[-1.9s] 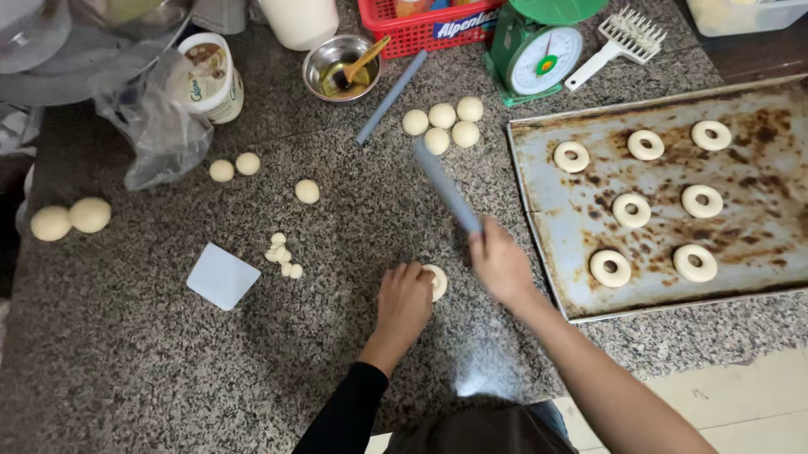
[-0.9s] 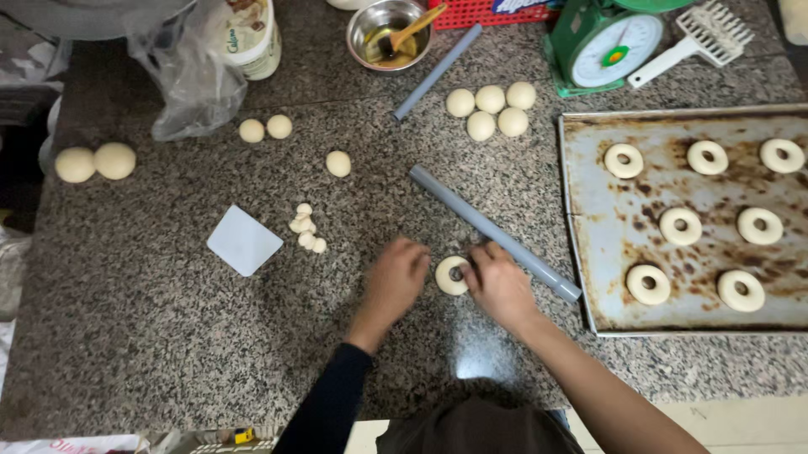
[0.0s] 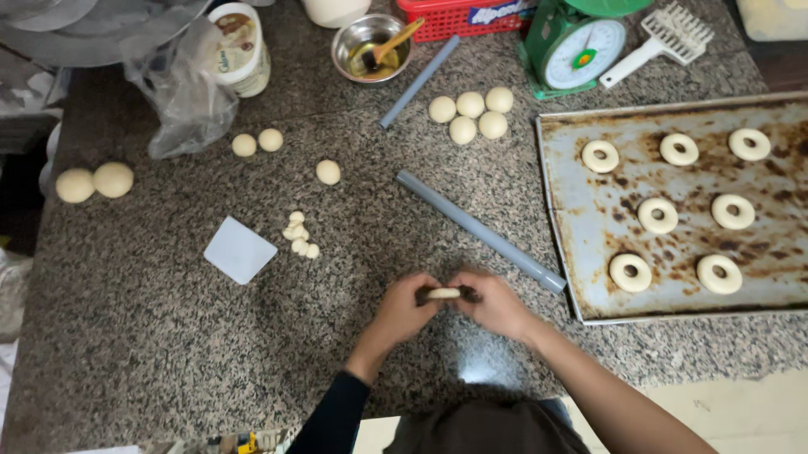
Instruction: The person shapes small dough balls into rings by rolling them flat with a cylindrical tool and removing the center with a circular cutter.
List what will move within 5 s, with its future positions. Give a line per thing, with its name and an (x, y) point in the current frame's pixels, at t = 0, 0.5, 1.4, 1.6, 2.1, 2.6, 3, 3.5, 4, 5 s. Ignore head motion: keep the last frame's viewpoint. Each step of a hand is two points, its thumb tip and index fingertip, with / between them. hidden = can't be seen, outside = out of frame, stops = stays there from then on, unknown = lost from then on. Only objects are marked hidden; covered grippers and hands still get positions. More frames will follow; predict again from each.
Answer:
thick grey rolling pipe: (481, 232) (481, 232) (481, 232) (481, 232) (481, 232) (481, 232) (467, 223) (480, 235) (469, 226) (468, 228)
dough ring: (443, 293) (562, 271) (761, 275) (782, 271) stops
pale round dough piece: (328, 172) (328, 172) (328, 172) (328, 172) (328, 172) (328, 172) (328, 172) (333, 178) (381, 215) (410, 247)
left hand: (441, 301)/(438, 288) (549, 270)/(545, 259) (743, 269)/(730, 262) (749, 281)/(740, 261) (782, 315)/(771, 279) (515, 263)/(496, 236) (352, 224)/(329, 200) (345, 189)/(336, 156) (358, 214)/(377, 209) (393, 242)/(404, 232)
right hand: (455, 305)/(449, 295) (569, 269)/(562, 252) (763, 278)/(749, 261) (804, 281)/(804, 254) outside (616, 218)/(613, 180) (455, 237)/(454, 192) (441, 223)/(447, 195) (451, 232)/(455, 197) (462, 240)/(466, 206)

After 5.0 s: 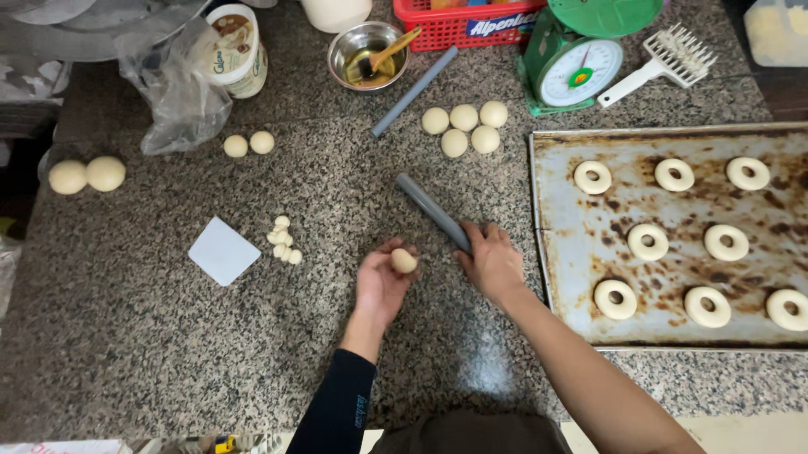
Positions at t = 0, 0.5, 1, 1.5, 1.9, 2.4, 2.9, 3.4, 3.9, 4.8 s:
thick grey rolling pipe: (465, 243) (466, 242) (460, 239) (460, 239) (461, 241) (462, 209) (453, 198) (424, 272) (425, 268) (456, 243)
pale round dough piece: (404, 260) (404, 278) (401, 277) (392, 263) (391, 273) (403, 276) (416, 279) (430, 283) (428, 280) (433, 292)
left hand: (388, 252)/(399, 242) (401, 239)/(408, 262) (388, 243)/(407, 259) (371, 241)/(399, 247) (392, 249)/(401, 252) (445, 249)/(424, 222) (449, 231)/(431, 211) (417, 284)/(407, 256) (412, 235)/(395, 206) (442, 299)/(433, 293)
right hand: (457, 255)/(464, 221) (458, 253)/(466, 221) (453, 251)/(464, 223) (454, 253)/(465, 223) (458, 264)/(473, 221) (472, 245)/(486, 229) (467, 240)/(487, 222) (448, 285)/(451, 261) (440, 236)/(454, 203) (473, 266)/(478, 239)

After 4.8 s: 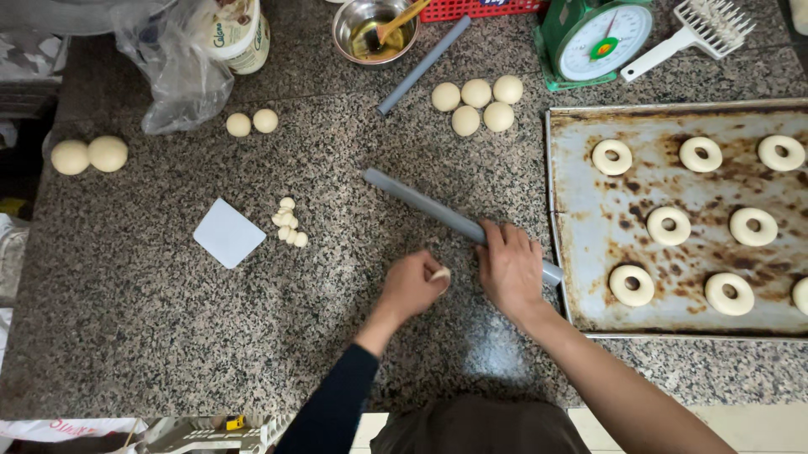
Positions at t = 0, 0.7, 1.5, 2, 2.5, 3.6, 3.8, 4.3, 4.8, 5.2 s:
thick grey rolling pipe: (462, 224) (437, 277) (461, 229) (461, 222) (436, 279) (441, 277) (437, 251) (441, 265) (454, 277) (360, 264)
left hand: (447, 281)/(439, 275) (427, 270)/(416, 243) (437, 271)/(429, 241) (433, 263)/(433, 259) (426, 278)/(412, 249) (432, 281)/(425, 246) (419, 224)/(402, 190) (422, 250)/(408, 217) (390, 275)/(369, 240) (226, 212)/(263, 209)
right hand: (480, 248)/(486, 220) (458, 270)/(468, 239) (481, 248)/(488, 226) (479, 242)/(487, 223) (460, 272)/(465, 240) (472, 274)/(474, 247) (463, 218)/(469, 185) (462, 242)/(472, 212) (467, 292)/(472, 268) (340, 277)/(354, 270)

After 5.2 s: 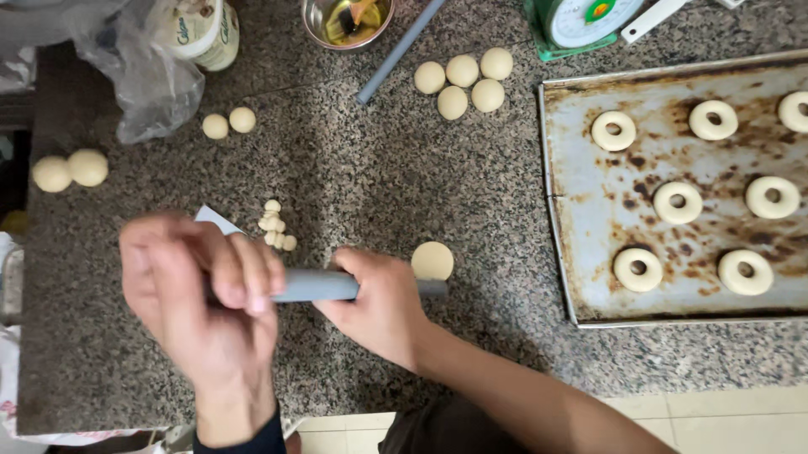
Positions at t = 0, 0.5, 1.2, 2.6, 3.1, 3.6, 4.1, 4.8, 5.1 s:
thick grey rolling pipe: (331, 285) (385, 256) (405, 250) (399, 252) (518, 131) (457, 227) (451, 227) (460, 213) (460, 213)
small dough cutout: hidden hidden hidden hidden (418, 294) (378, 255) (326, 249) (257, 242) (257, 242)
left hand: (155, 263)/(205, 249) (338, 231)/(361, 276) (372, 222)/(385, 266) (415, 209)/(427, 232) (418, 265)/(414, 261) (386, 247)/(386, 246) (295, 235)/(289, 224) (422, 269)/(418, 255) (423, 271)/(422, 260)
right hand: (320, 292)/(335, 283) (342, 260)/(365, 251) (356, 256)/(376, 250) (386, 260)/(397, 250) (472, 150)/(475, 167) (460, 245)/(459, 207) (435, 235)/(438, 227) (431, 272)/(436, 262) (431, 272)/(425, 268)

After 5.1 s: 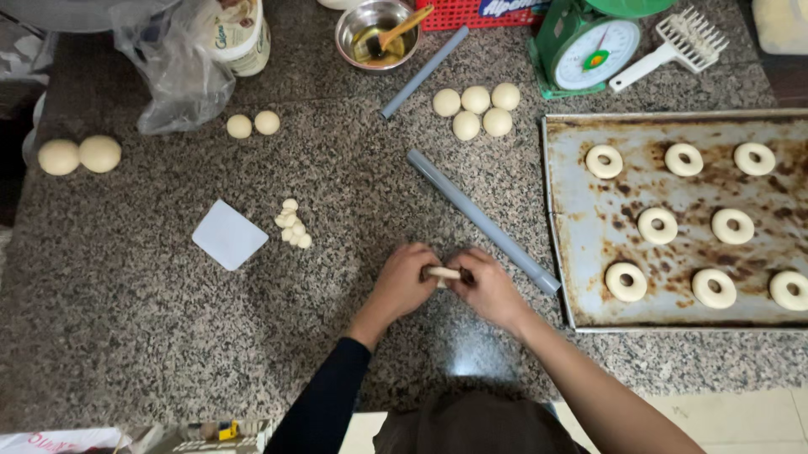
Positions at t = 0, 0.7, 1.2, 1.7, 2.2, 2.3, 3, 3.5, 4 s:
pale round dough piece: (442, 274) (581, 246) (751, 245) (776, 233) outside stops
white plastic dough scraper: (230, 235) (230, 235) (230, 235) (230, 235) (230, 235) (230, 235) (230, 235) (243, 239) (273, 209)
small dough ball: (266, 122) (266, 122) (266, 122) (266, 122) (266, 122) (266, 122) (266, 122) (266, 122) (267, 139)
left hand: (439, 278)/(438, 269) (582, 240)/(577, 231) (750, 240)/(733, 231) (773, 228)/(761, 214) (795, 265)/(790, 229) (798, 267)/(799, 229) (515, 227)/(491, 200) (256, 239)/(195, 258) (256, 207)/(248, 208)
right hand: (448, 280)/(443, 275) (602, 243)/(595, 232) (774, 245)/(766, 232) (803, 240)/(806, 218) outside outside (640, 183)/(629, 160) (337, 204)/(328, 185) (270, 154)/(256, 121)

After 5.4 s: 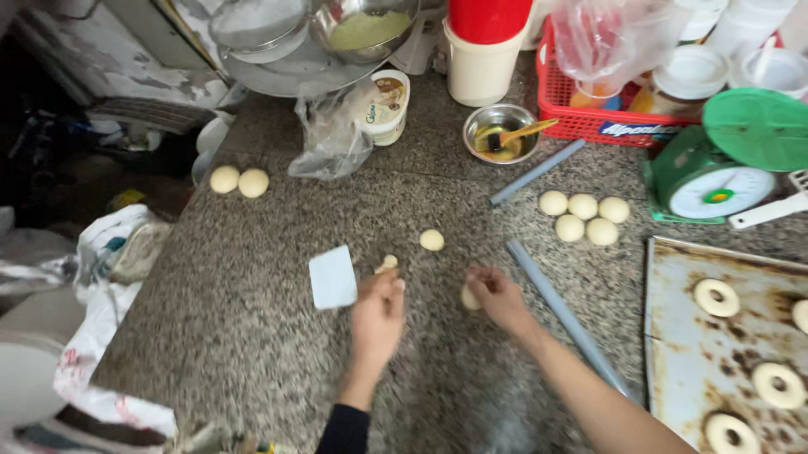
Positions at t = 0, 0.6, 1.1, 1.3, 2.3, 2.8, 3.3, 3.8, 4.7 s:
thick grey rolling pipe: (566, 318) (566, 318) (568, 312) (566, 314) (562, 276) (552, 272) (518, 360) (514, 361) (538, 319)
small dough ball: (472, 296) (479, 354) (485, 333) (492, 322) hidden hidden (518, 347) stops
left hand: (398, 285)/(394, 271) (459, 323)/(486, 334) (482, 293)/(493, 316) (480, 298)/(503, 312) (550, 313)/(528, 282) (552, 327)/(535, 296) (505, 360)/(497, 332) (504, 363)/(501, 330) (491, 333)/(485, 308)
right hand: (469, 279)/(471, 276) (552, 325)/(543, 322) (555, 330)/(574, 299) (554, 330)/(574, 299) (568, 318)/(591, 307) (564, 309)/(578, 313) (536, 364)/(545, 334) (534, 363)/(544, 328) (554, 337)/(562, 320)

